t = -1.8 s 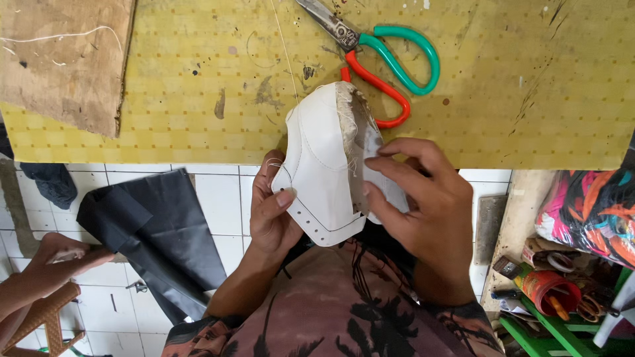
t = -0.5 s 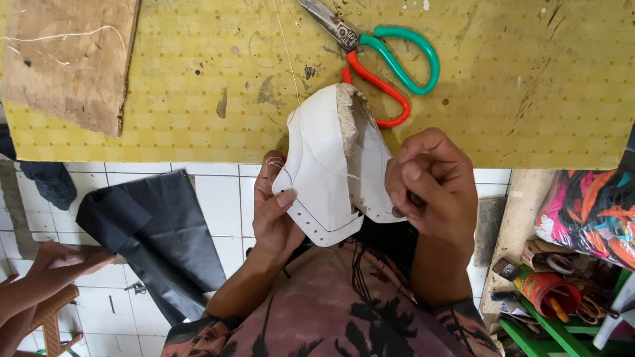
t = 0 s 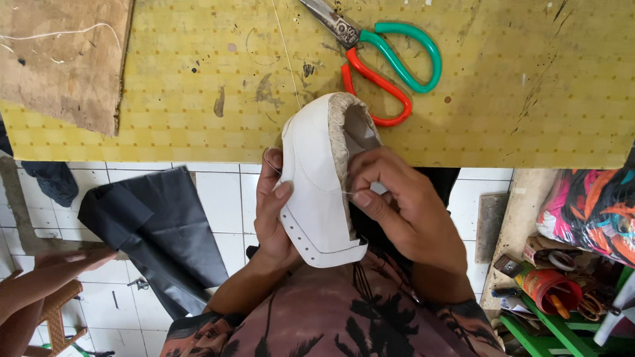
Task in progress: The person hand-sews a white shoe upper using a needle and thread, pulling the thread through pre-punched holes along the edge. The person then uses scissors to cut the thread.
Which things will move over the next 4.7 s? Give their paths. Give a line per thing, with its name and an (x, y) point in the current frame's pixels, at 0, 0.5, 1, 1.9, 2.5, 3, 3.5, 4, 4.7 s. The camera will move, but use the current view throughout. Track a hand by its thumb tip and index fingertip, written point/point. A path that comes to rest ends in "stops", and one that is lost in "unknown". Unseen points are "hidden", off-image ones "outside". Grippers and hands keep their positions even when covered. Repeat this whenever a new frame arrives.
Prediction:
white shoe upper: (322, 178) (334, 198) (327, 197) (325, 198) (304, 193) (323, 131) (352, 60) (354, 13) (357, 10)
left hand: (285, 184)/(278, 165) (314, 198)/(313, 205) (309, 197)/(300, 202) (299, 187)/(291, 197) (239, 150)/(289, 152) (300, 112)/(332, 105) (331, 19)/outside (340, 2)/outside (355, 10)/outside
right hand: (355, 187)/(351, 196) (367, 198)/(364, 199) (349, 193)/(348, 196) (366, 194)/(363, 198) (343, 195)/(344, 198) (400, 138)/(425, 49) (402, 48)/outside outside outside

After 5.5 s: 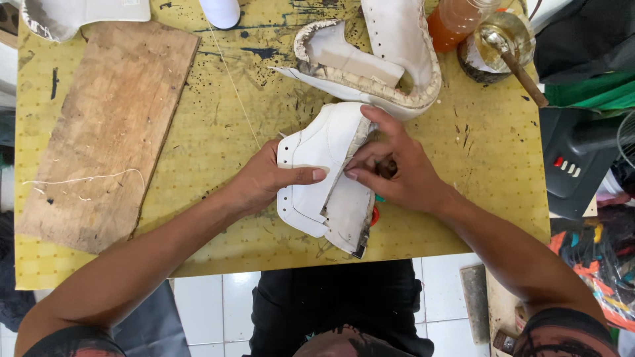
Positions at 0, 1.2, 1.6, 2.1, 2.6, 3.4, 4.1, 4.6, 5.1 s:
sewing needle with thread: (344, 173) (359, 161) (359, 162) (362, 158) (371, 153) (336, 178) (341, 167) stops
left hand: (329, 176)/(329, 160) (324, 177)/(328, 157) (325, 177)/(328, 156) (327, 177)/(329, 158) (326, 176)/(327, 158) (325, 179)/(325, 171) (326, 181)/(325, 175) stops
right hand: (352, 173)/(361, 114) (367, 162)/(376, 108) (367, 164)/(376, 111) (370, 160)/(380, 111) (378, 153)/(386, 110) (350, 198)/(337, 176) (355, 179)/(344, 166) (356, 178)/(345, 167) (356, 185)/(343, 169)

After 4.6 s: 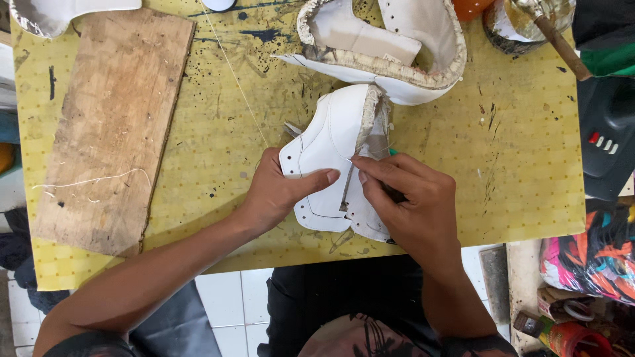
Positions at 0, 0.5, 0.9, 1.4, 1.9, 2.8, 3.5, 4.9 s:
white shoe upper: (335, 157) (336, 157) (342, 159) (341, 155) (335, 180) (335, 181) (339, 183) (342, 189)
sewing needle with thread: (351, 160) (352, 162) (353, 165) hidden hidden hidden hidden (367, 211)
left hand: (336, 175)/(333, 169) (338, 182)/(337, 171) (340, 186)/(322, 187) (338, 183)/(304, 188) (331, 176)/(339, 185) (341, 187)/(347, 178) (340, 175)/(348, 169) (334, 197)/(340, 201)
right hand: (369, 171)/(355, 159) (368, 178)/(354, 162) (365, 175)/(357, 173) (357, 167)/(362, 181) (367, 190)/(359, 190) (359, 191)/(359, 196) (366, 191)/(353, 193) (382, 211)/(385, 219)

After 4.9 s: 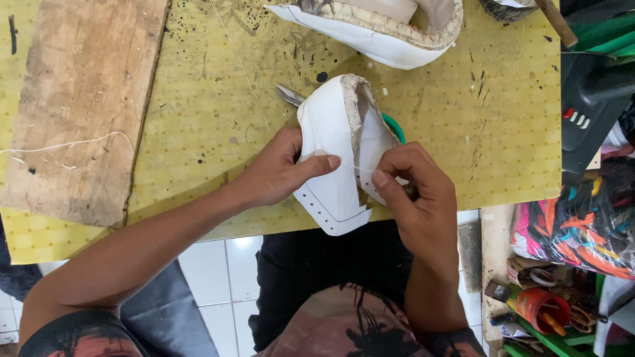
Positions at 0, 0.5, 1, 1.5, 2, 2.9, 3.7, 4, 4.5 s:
white shoe upper: (339, 151) (341, 151) (341, 148) (334, 151) (343, 147) (345, 151) (344, 152) (336, 164) (321, 178)
sewing needle with thread: (365, 171) (368, 170) (363, 161) hidden hidden hidden (376, 175) (380, 185) hidden
left hand: (331, 159)/(337, 164) (336, 169)/(341, 161) (337, 165)/(341, 162) (335, 170)/(339, 161) (334, 164)/(337, 153) (341, 171)/(347, 155) (341, 176)/(341, 156) (320, 192)/(315, 165) (310, 215)/(299, 185)
right hand: (380, 171)/(383, 178) (387, 162)/(388, 173) (373, 164)/(367, 164) (366, 141)/(356, 144) (427, 150)/(420, 146) (400, 151)/(405, 146) (382, 170)/(382, 170) (393, 189)/(393, 199) (362, 186)/(357, 155)

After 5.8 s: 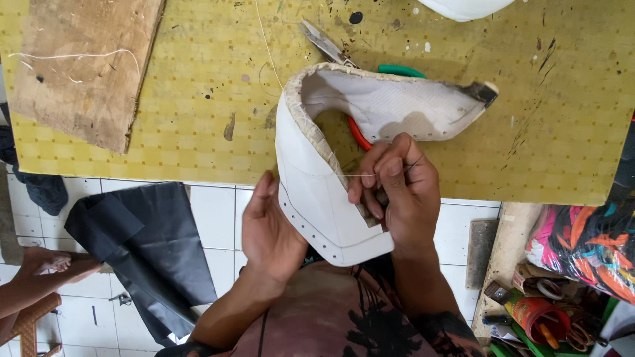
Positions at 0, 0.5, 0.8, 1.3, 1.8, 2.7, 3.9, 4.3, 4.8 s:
white shoe upper: (322, 154) (325, 169) (324, 167) (322, 168) (317, 164) (319, 145) (318, 140) stops
sewing needle with thread: (363, 176) (361, 188) (358, 191) (357, 193) (349, 194) hidden (324, 178) stops
left hand: (262, 178)/(265, 198) (299, 189)/(301, 201) (305, 197)/(306, 205) (305, 199)/(304, 210) (284, 219)/(295, 206) (306, 203)/(297, 170) (317, 205)/(310, 167) (316, 205)/(310, 168) (318, 206)/(314, 174)
right hand: (395, 156)/(382, 176) (400, 173)/(387, 185) (395, 178)/(382, 189) (392, 182)/(383, 193) (378, 184)/(372, 196) (386, 168)/(386, 137) (340, 185)/(327, 178) stops

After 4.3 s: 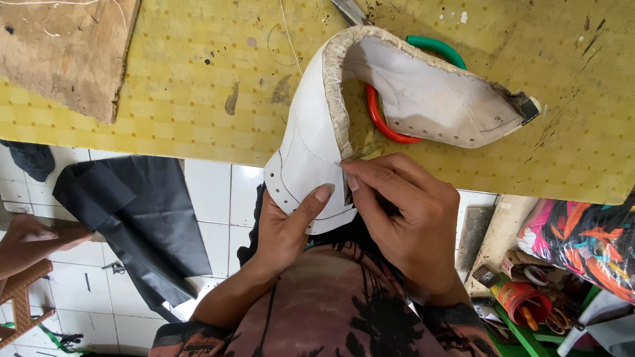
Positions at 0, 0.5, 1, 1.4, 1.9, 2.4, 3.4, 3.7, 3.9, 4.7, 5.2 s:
white shoe upper: (332, 119) (336, 118) (353, 114) (357, 113) (349, 126) (347, 136) (336, 135) (339, 144) (339, 148) stops
sewing needle with thread: (340, 164) (341, 163) (353, 168) (357, 169) (357, 168) (355, 176) (345, 178) (360, 184) (375, 196) (362, 201) (360, 175)
left hand: (327, 191)/(322, 150) (329, 192)/(325, 157) (333, 201)/(339, 177) (335, 190)/(334, 202) (302, 177)/(313, 152) (310, 185)/(323, 155) (328, 178)/(326, 172) (316, 185)/(317, 170) (303, 181)/(311, 160) (317, 189)/(323, 172) (316, 191)/(319, 158)
right hand: (357, 172)/(344, 164) (358, 173)/(347, 164) (366, 180)/(355, 170) (365, 177)/(358, 170) (369, 173)/(359, 167) (371, 178)/(356, 177) (358, 182)/(350, 179) (368, 192)/(360, 184) (399, 206)/(387, 208) (379, 212)/(361, 208) (363, 176)/(374, 150)

